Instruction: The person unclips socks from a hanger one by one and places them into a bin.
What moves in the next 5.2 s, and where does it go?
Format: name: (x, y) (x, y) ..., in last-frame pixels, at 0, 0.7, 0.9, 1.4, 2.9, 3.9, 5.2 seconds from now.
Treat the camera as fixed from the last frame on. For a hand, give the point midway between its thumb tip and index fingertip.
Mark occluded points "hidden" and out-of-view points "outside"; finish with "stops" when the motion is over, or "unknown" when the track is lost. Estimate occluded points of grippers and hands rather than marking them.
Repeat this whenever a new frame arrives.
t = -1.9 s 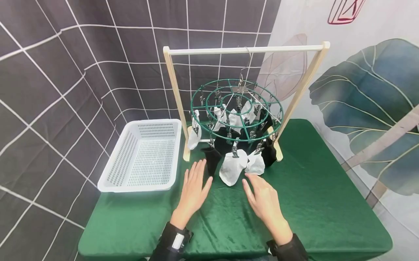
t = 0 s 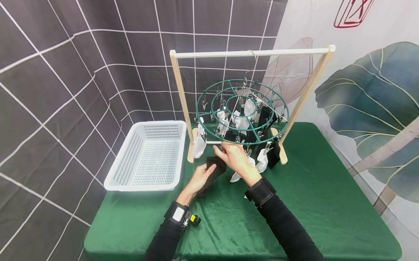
black sock: (212, 173) (193, 167) (177, 155) (161, 156) (162, 157) (158, 154) (158, 154)
white sock: (236, 176) (236, 176) (236, 176) (236, 176) (236, 176) (236, 176) (233, 167)
left hand: (219, 167) (199, 162) (184, 145) (170, 146) (166, 140) (211, 125) (216, 131)
right hand: (223, 151) (225, 151) (226, 151) (226, 152) (225, 152) (223, 156) (240, 156)

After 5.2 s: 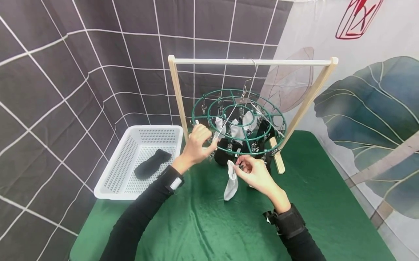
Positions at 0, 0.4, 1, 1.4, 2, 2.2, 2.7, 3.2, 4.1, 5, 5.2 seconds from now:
white sock: (231, 182) (231, 189) (227, 190) (228, 181) (218, 182) (217, 181) (215, 179) (189, 173) (157, 166) stops
left hand: (214, 141) (212, 138) (204, 146) (226, 172) (222, 179) (220, 178) (218, 175) unknown

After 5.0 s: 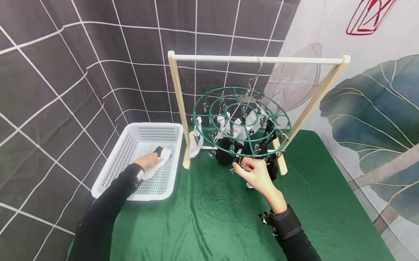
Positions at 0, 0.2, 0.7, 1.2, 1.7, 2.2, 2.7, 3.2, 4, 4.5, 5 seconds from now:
white sock: (156, 165) (155, 165) (153, 167) (147, 172) stops
left hand: (161, 158) (160, 158) (179, 127) (217, 141) (215, 141) (214, 140) (213, 140) (197, 141) (220, 146) (223, 152) (221, 154)
right hand: (244, 169) (244, 169) (244, 169) (243, 170) (248, 149) (230, 134) (226, 133) (230, 135) stops

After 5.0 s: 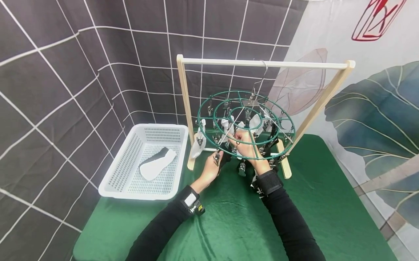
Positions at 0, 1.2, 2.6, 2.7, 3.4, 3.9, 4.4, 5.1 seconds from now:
black sock: (225, 159) (187, 163) (167, 155) (167, 155) (157, 160) stops
white sock: (254, 189) (254, 189) (254, 189) (254, 189) (254, 189) (254, 189) (261, 184) (253, 190)
left hand: (226, 156) (192, 160) (166, 157) (166, 158) (211, 131) (223, 146) (216, 139) (241, 150)
right hand: (236, 139) (242, 141) (243, 143) (243, 143) (243, 143) (243, 147) (269, 171) (261, 171)

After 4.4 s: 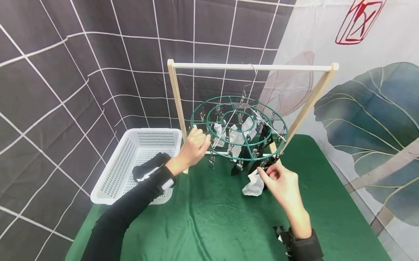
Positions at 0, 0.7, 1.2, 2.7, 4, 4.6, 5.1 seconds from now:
white sock: (254, 184) (247, 191) (233, 187) (219, 183) (182, 170) (167, 167) (158, 166)
left hand: (208, 141) (233, 152) (226, 153) (219, 175) (192, 157) unknown
right hand: (261, 171) (254, 172) (248, 175) (240, 176) (246, 175) stops

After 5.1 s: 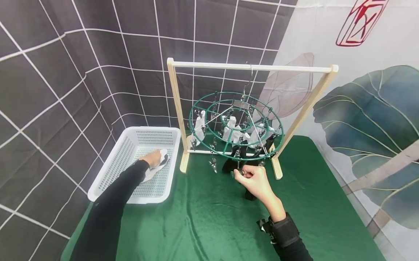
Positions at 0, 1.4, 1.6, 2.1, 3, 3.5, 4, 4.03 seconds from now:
black sock: (249, 194) (249, 194) (249, 194) (243, 186) (228, 189) (220, 194) (212, 186) (212, 186)
left hand: (161, 152) (196, 132) (220, 149) (217, 143) (217, 171) (228, 182) (221, 178) (221, 177)
right hand: (246, 176) (243, 179) (241, 179) (254, 174) (238, 176) (237, 178) (242, 179) (243, 179)

